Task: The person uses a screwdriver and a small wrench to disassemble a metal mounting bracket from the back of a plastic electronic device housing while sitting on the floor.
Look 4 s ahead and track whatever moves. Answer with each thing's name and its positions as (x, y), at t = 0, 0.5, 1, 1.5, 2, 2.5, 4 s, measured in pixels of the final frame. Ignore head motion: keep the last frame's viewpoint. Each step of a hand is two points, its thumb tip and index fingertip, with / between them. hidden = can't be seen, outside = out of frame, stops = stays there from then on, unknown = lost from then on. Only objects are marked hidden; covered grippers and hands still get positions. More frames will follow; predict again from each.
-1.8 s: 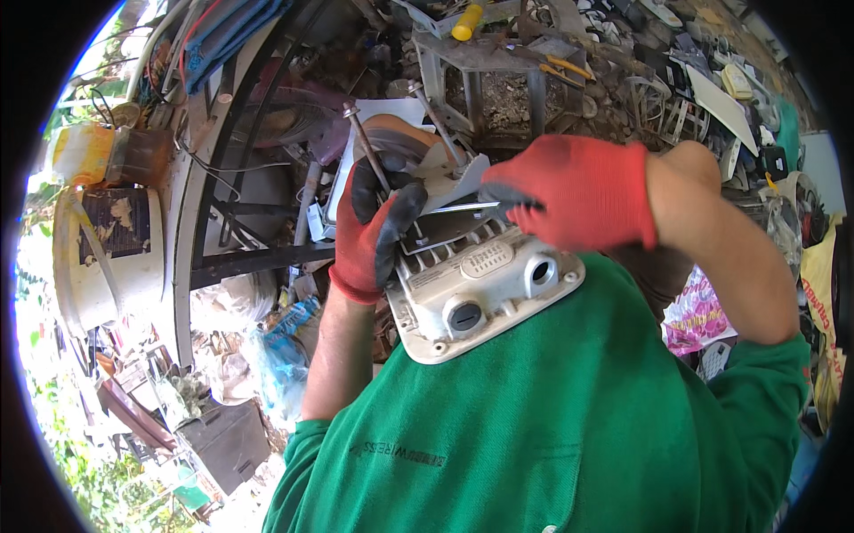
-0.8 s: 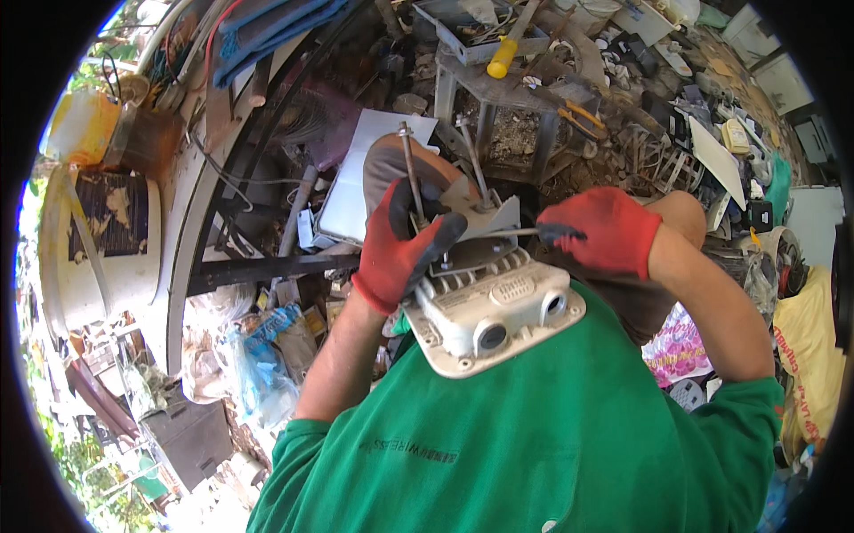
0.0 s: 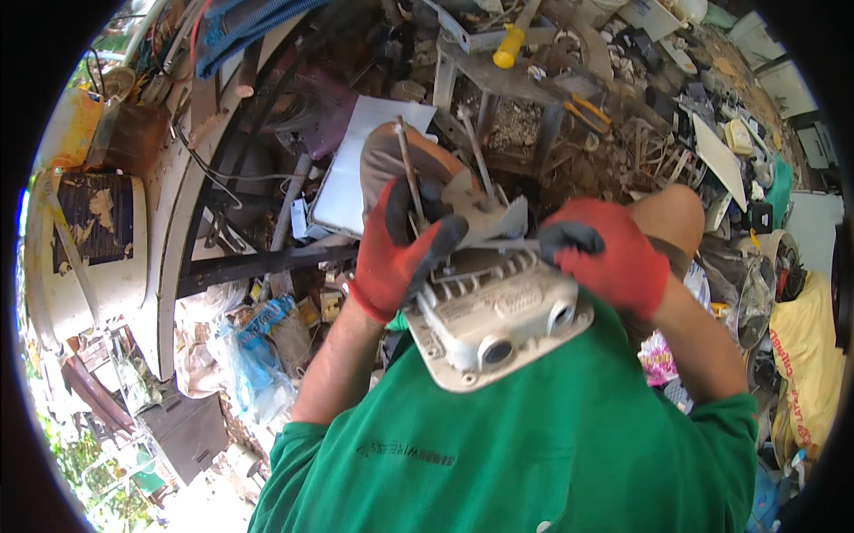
white device housing with metal mounting bracket: (487, 296) (502, 292) (496, 297) (515, 280) (475, 238) (470, 235) (525, 281)
metal hex key wrench: (500, 244) (522, 238) (523, 251) (532, 230) hidden hidden (604, 247)
left hand: (446, 225)/(432, 188) (459, 232)/(440, 194) (456, 235)/(442, 206) (484, 215)/(466, 183) (455, 163)/(473, 154) (410, 250)/(389, 190) (481, 276)/(502, 239)
right hand: (557, 260)/(553, 243) (582, 281)/(573, 257) (581, 278)/(571, 262) (584, 247)/(569, 219) (545, 222)/(526, 206) (539, 231)/(518, 202) (661, 280)/(639, 274)

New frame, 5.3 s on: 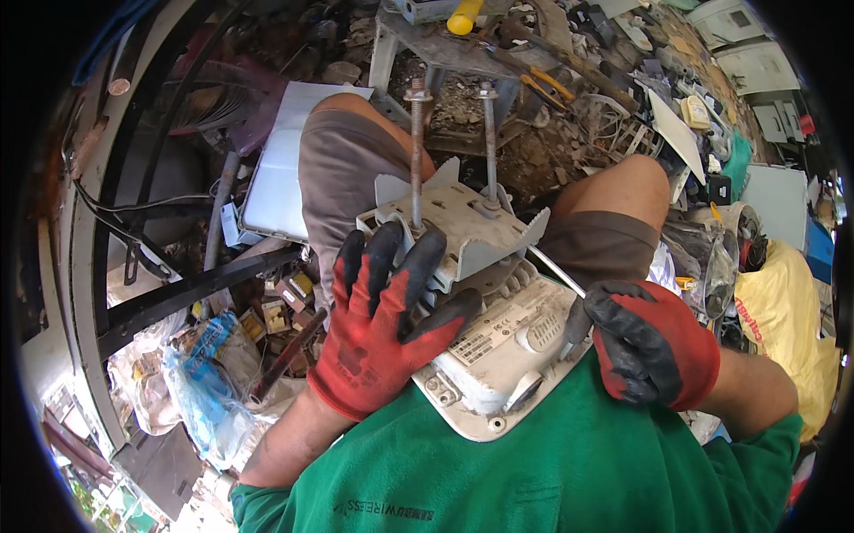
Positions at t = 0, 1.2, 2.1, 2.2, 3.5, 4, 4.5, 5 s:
white device housing with metal mounting bracket: (483, 304) (457, 304) (516, 323) (516, 327) (513, 295) (528, 313) (531, 309) (542, 313)
metal hex key wrench: (560, 273) (536, 257) (576, 269) (580, 275) (553, 232) (587, 247) (595, 251) (603, 249)
left hand: (441, 320)/(462, 299) (413, 327)/(438, 310) (497, 309)/(373, 181) (491, 301)/(371, 175) (479, 265)/(429, 170) (487, 275)/(430, 172) (489, 272)/(443, 169) (505, 263)/(477, 177)
right hand: (606, 305)/(580, 337) (574, 278)/(557, 233) (606, 318)/(600, 294) (608, 322)/(603, 299) (609, 271)/(586, 246) (632, 278)/(623, 249) (627, 285)/(620, 263) (632, 282)/(622, 276)

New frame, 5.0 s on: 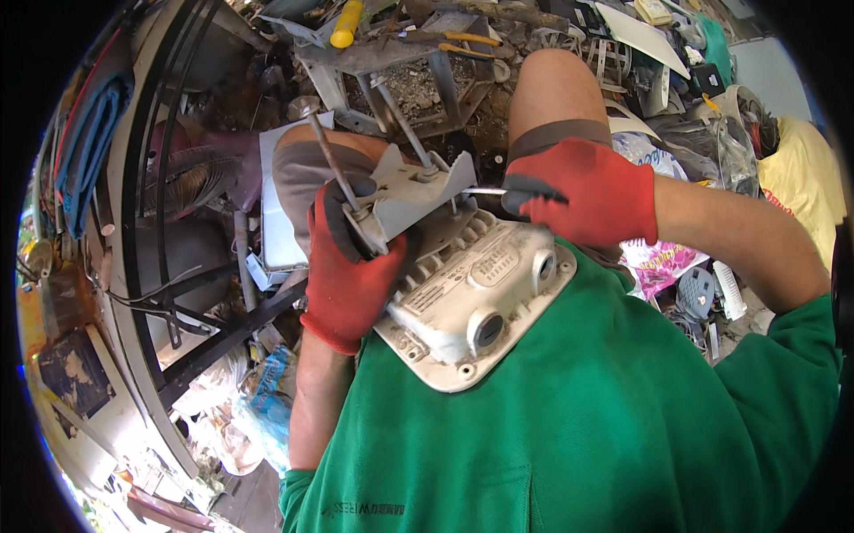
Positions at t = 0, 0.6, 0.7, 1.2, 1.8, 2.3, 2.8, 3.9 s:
white device housing with metal mounting bracket: (456, 269) (468, 258) (474, 251) (499, 244) (533, 234) (517, 260) (476, 290) (463, 260)
metal hex key wrench: (486, 192) (502, 175) (518, 164) (569, 186) (620, 125) hidden hidden hidden
left hand: (401, 239)/(355, 185) (399, 240)/(346, 182) (404, 237)/(343, 171) (462, 237)/(404, 144) (447, 193)/(426, 85) (484, 275)/(373, 146) (462, 295)/(341, 207) (384, 199)/(392, 155)
right hand: (527, 210)/(526, 208) (543, 183)/(532, 185) (565, 178)/(550, 173) (630, 197)/(602, 165) (638, 200)/(628, 139) (561, 215)/(555, 143) (524, 233)/(463, 185) (504, 202)/(434, 151)

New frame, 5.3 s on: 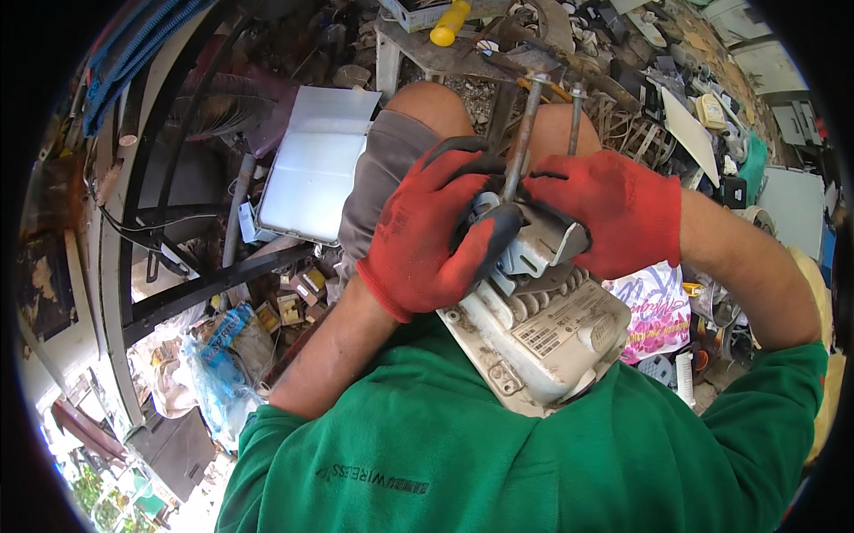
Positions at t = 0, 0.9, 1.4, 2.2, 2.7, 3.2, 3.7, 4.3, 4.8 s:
white device housing with metal mounting bracket: (534, 304) (549, 287) (602, 293) (595, 291) (589, 282) (577, 278) (574, 277) (566, 278) (557, 281)
metal hex key wrench: hidden (614, 214) (622, 231) (631, 253) (623, 252) (617, 240) hidden hidden hidden
left hand: (492, 227)/(491, 180) (515, 197)/(513, 158) (578, 200)/(582, 168) (572, 213)/(576, 175) (568, 209)/(577, 165) (558, 207)/(559, 159) (555, 204)/(555, 156) (549, 203)/(549, 160) (545, 206)/(541, 163)
right hand: (585, 251)/(533, 187) (610, 250)/(596, 176) (707, 222)/(710, 181) (649, 270)/(640, 271) (635, 268)/(626, 272) (633, 261)/(624, 260) (623, 258)/(612, 257) (620, 257)/(604, 257) (610, 269)/(600, 257)

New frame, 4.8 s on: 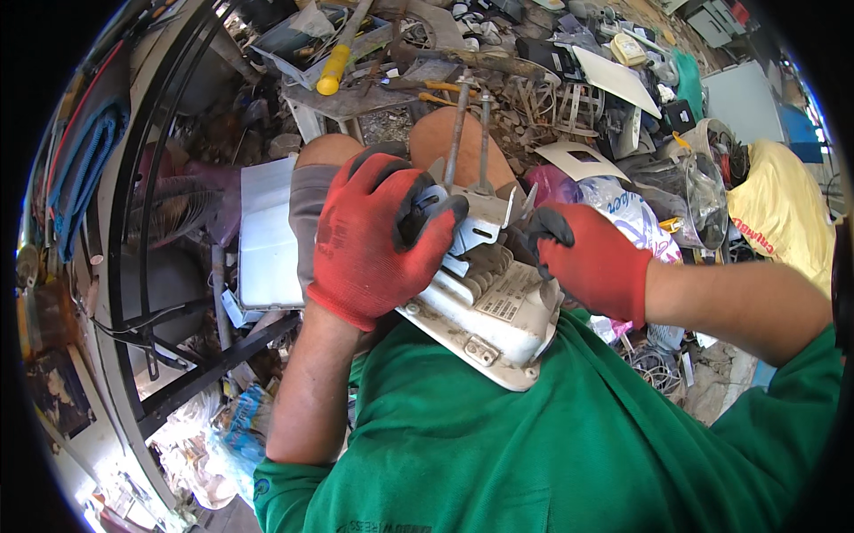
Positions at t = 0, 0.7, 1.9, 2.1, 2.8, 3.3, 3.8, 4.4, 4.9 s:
white device housing with metal mounting bracket: (478, 282) (523, 279) (611, 266) (617, 269) (626, 263) (586, 254) (575, 250) (594, 260) (620, 259)
metal hex key wrench: hidden (541, 216) (579, 215) (592, 220) (636, 223) (597, 219) (573, 220) (567, 226) (585, 218)
left hand: (442, 217)/(424, 179) (465, 207)/(457, 167) (590, 280)/(594, 250) (599, 286)/(596, 252) (598, 270)/(615, 171) (562, 268)/(578, 171) (559, 274)/(567, 172) (565, 275)/(580, 178) (587, 268)/(604, 166)
right hand: (543, 249)/(531, 241) (587, 230)/(567, 207) (594, 241)/(592, 205) (603, 241)/(605, 213) (654, 246)/(636, 240) (615, 239)/(603, 238) (599, 240)/(587, 225) (609, 251)/(595, 224) (621, 240)/(616, 217)

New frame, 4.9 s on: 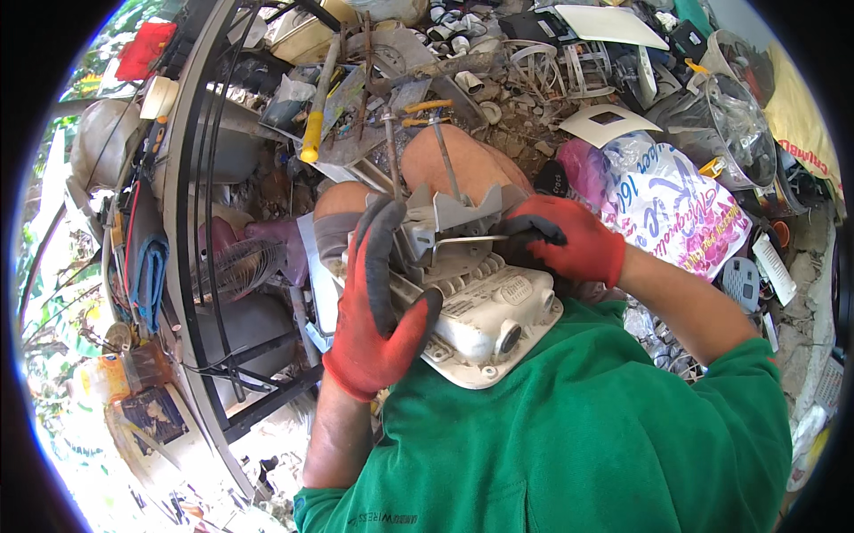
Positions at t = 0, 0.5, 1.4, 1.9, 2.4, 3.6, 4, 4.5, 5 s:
white device housing with metal mounting bracket: (456, 286) (470, 283) (443, 289) (421, 287) (418, 283) (422, 289) (417, 304) (458, 301) (454, 358)
metal hex key wrench: (474, 239) (479, 244) (501, 227) (477, 233) hidden hidden (490, 268) (454, 185) (330, 316)
left hand: (420, 304)/(399, 215) (429, 297)/(419, 216) (416, 295)/(395, 223) (409, 297)/(382, 227) (410, 294)/(377, 231) (410, 302)/(376, 237) (393, 306)/(368, 245) (404, 330)/(377, 269) (418, 359)/(396, 330)
right hand: (530, 243)/(514, 222) (533, 259)/(519, 234) (543, 242)/(529, 218) (519, 259)/(507, 229) (490, 273)/(497, 266) (474, 312)/(482, 290) (529, 258)/(499, 237) (474, 247)/(453, 219) (387, 319)/(364, 288)

